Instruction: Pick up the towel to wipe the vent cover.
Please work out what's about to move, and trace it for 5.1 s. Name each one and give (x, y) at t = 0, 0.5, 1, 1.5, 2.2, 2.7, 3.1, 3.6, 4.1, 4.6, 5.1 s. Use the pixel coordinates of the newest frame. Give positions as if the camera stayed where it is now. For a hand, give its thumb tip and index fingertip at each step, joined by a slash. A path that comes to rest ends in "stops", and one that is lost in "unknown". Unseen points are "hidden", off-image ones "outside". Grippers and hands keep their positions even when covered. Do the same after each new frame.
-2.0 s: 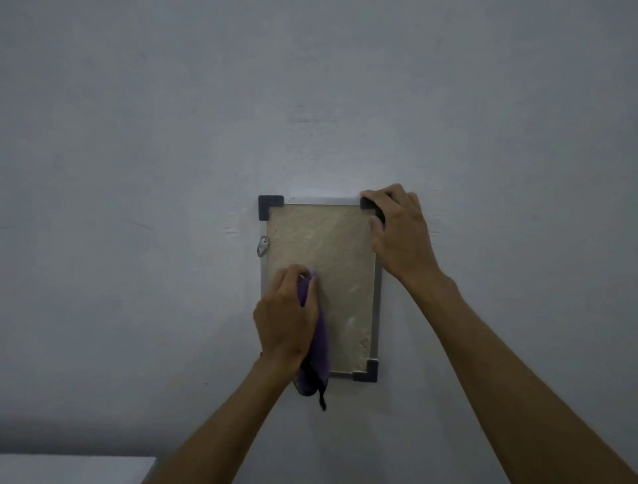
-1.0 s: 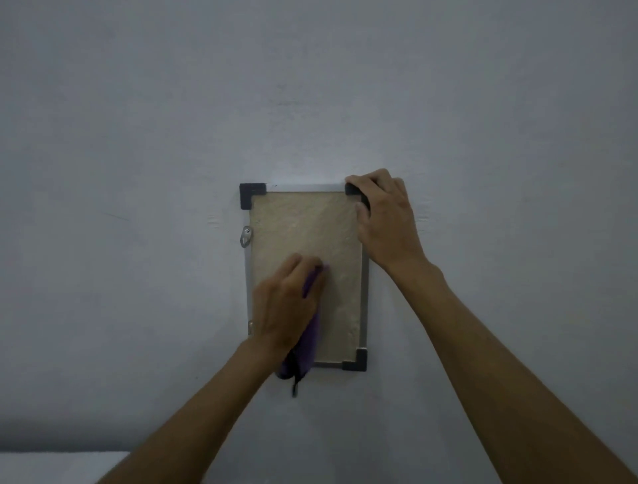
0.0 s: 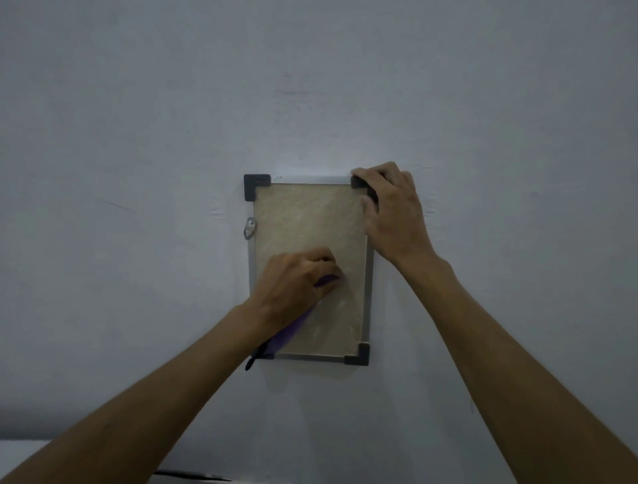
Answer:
purple towel: (295, 322) (317, 322) (325, 320) (335, 304) (345, 259) (328, 334) (324, 324) (327, 322) (334, 322) (352, 319) (368, 328)
left hand: (340, 276)/(338, 270) (353, 271)/(348, 262) (358, 268)/(354, 260) (360, 247)/(354, 241) (366, 193)/(359, 188) (368, 278)/(362, 276) (360, 269)/(353, 264) (359, 269)/(352, 263) (363, 265)/(355, 260) (349, 245)/(340, 250) (339, 237)/(357, 266)
right hand: (369, 195)/(359, 171) (369, 215)/(362, 168) (369, 217)/(363, 168) (368, 217)/(362, 168) (380, 202)/(364, 168) (392, 199)/(367, 169) (385, 204)/(365, 170) (381, 205)/(364, 171) (378, 203)/(364, 172) (375, 243)/(382, 218) (343, 274)/(350, 270)

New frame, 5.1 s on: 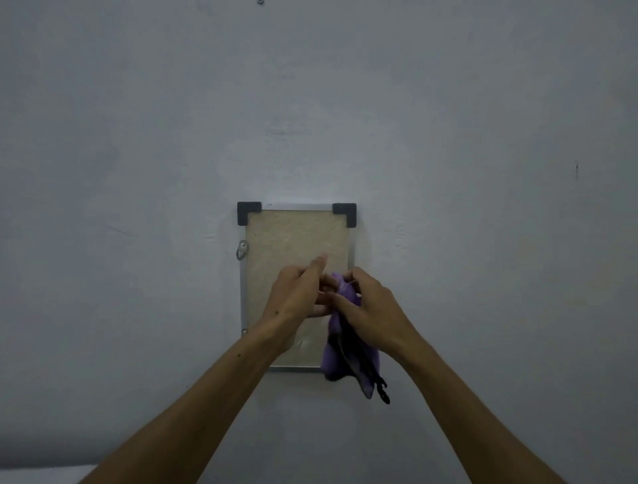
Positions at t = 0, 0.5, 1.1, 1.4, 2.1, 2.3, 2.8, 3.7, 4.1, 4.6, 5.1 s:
purple towel: (349, 337) (359, 321) (355, 313) (356, 319) (351, 348) (350, 332) (344, 326) (328, 364) (339, 361) (338, 359) (342, 347)
left hand: (323, 257)/(338, 283) (271, 296)/(251, 284) (268, 315)/(245, 294) (263, 326)/(246, 301) (253, 325)/(241, 319) (252, 324)/(241, 321) (252, 326)/(242, 325) stops
right hand: (327, 290)/(333, 287) (339, 285)/(350, 282) (337, 295)/(349, 297) (336, 302)/(347, 301) (332, 324)/(344, 327) (328, 304)/(340, 303) (328, 295)/(340, 299) (315, 328)/(328, 335) (320, 333)/(334, 338) (323, 329)/(335, 331) (329, 303)/(340, 307)

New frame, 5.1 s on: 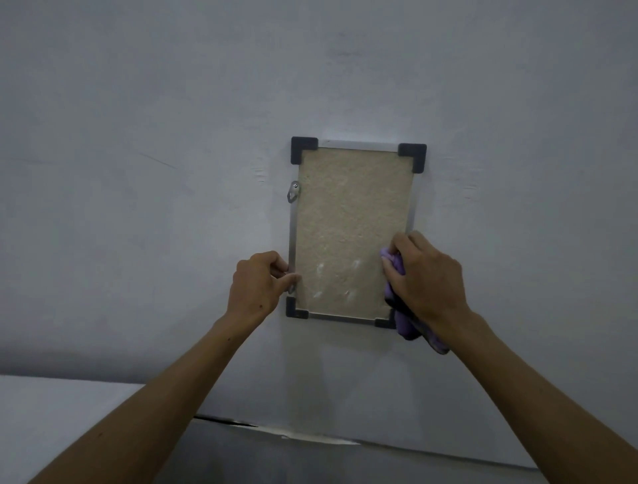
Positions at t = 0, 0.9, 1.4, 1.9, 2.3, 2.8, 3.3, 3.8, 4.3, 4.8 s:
purple towel: (398, 300) (395, 322) (370, 296) (357, 295) (360, 299) (361, 319) (364, 309) (367, 298) (367, 286) (353, 309)
right hand: (386, 255)/(398, 259) (383, 279)/(394, 283) (361, 253)/(370, 259) (346, 258)/(355, 263) (351, 258)/(363, 267) (344, 283)/(359, 288) (347, 272)/(361, 276) (354, 255)/(367, 260) (358, 243)/(370, 250) (341, 267)/(352, 272)

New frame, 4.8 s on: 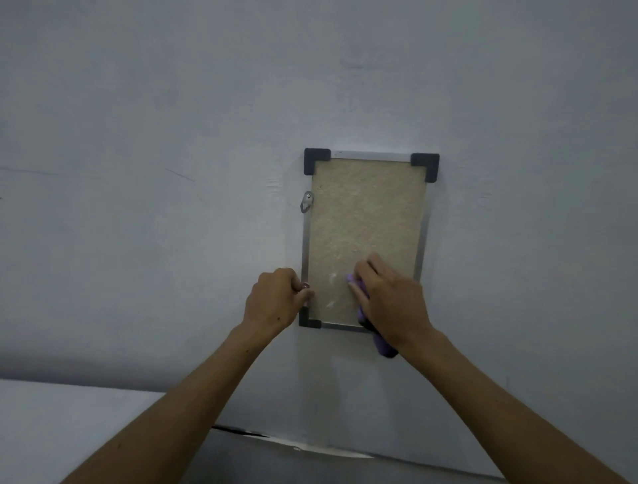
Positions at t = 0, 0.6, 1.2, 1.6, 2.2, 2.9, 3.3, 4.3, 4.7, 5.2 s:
purple towel: (367, 318) (351, 311) (345, 299) (334, 302) (328, 308) (325, 324) (324, 327) (337, 341) (362, 347) (410, 354)
right hand: (355, 276)/(365, 282) (337, 269)/(344, 271) (335, 258)/(344, 263) (324, 264)/(331, 268) (315, 263)/(322, 269) (317, 292)/(320, 287) (317, 286)/(324, 287) (341, 278)/(349, 290) (364, 283)/(374, 296) (413, 285)/(423, 297)

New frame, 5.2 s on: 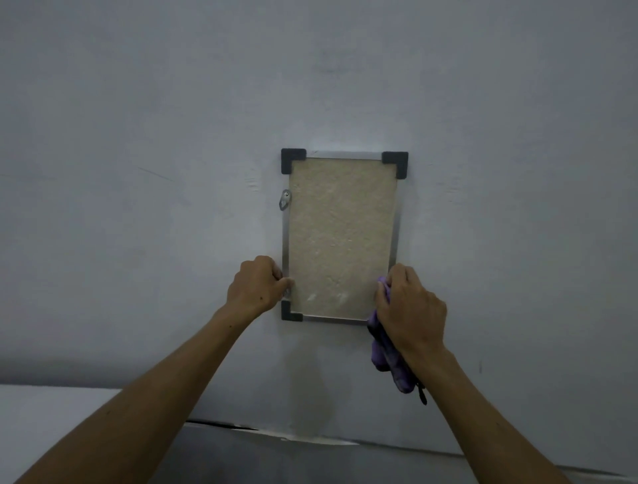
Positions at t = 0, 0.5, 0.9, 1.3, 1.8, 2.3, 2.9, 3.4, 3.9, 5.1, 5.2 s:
purple towel: (384, 341) (388, 351) (387, 337) (390, 352) (394, 345) (389, 347) (387, 359) (394, 356) (392, 346) (399, 360) (402, 343)
right hand: (386, 277)/(396, 288) (378, 291)/(389, 302) (382, 278)/(394, 290) (373, 294)/(385, 304) (376, 284)/(389, 293) (376, 289)/(387, 301) (369, 311)/(381, 318) (362, 307)/(375, 309) (360, 297)/(374, 300) (369, 315)/(381, 318) (372, 295)/(386, 300)

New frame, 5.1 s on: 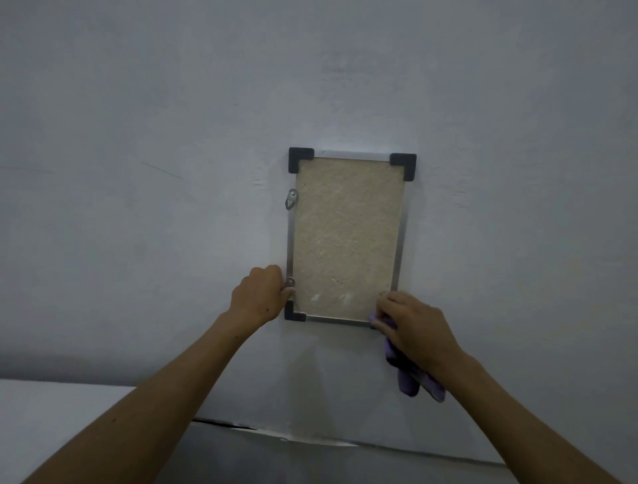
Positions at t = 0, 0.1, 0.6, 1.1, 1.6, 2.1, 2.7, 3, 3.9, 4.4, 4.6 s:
purple towel: (403, 363) (407, 346) (407, 319) (395, 323) (388, 325) (379, 333) (372, 360) (370, 325) (359, 333) (362, 352) (350, 346)
right hand: (373, 317)/(386, 321) (377, 297)/(391, 302) (391, 266)/(402, 273) (378, 277)/(387, 282) (371, 275)/(382, 281) (367, 283)/(375, 289) (354, 310)/(364, 318) (355, 274)/(365, 281) (341, 281)/(349, 284) (331, 299)/(341, 305) (338, 302)/(340, 305)

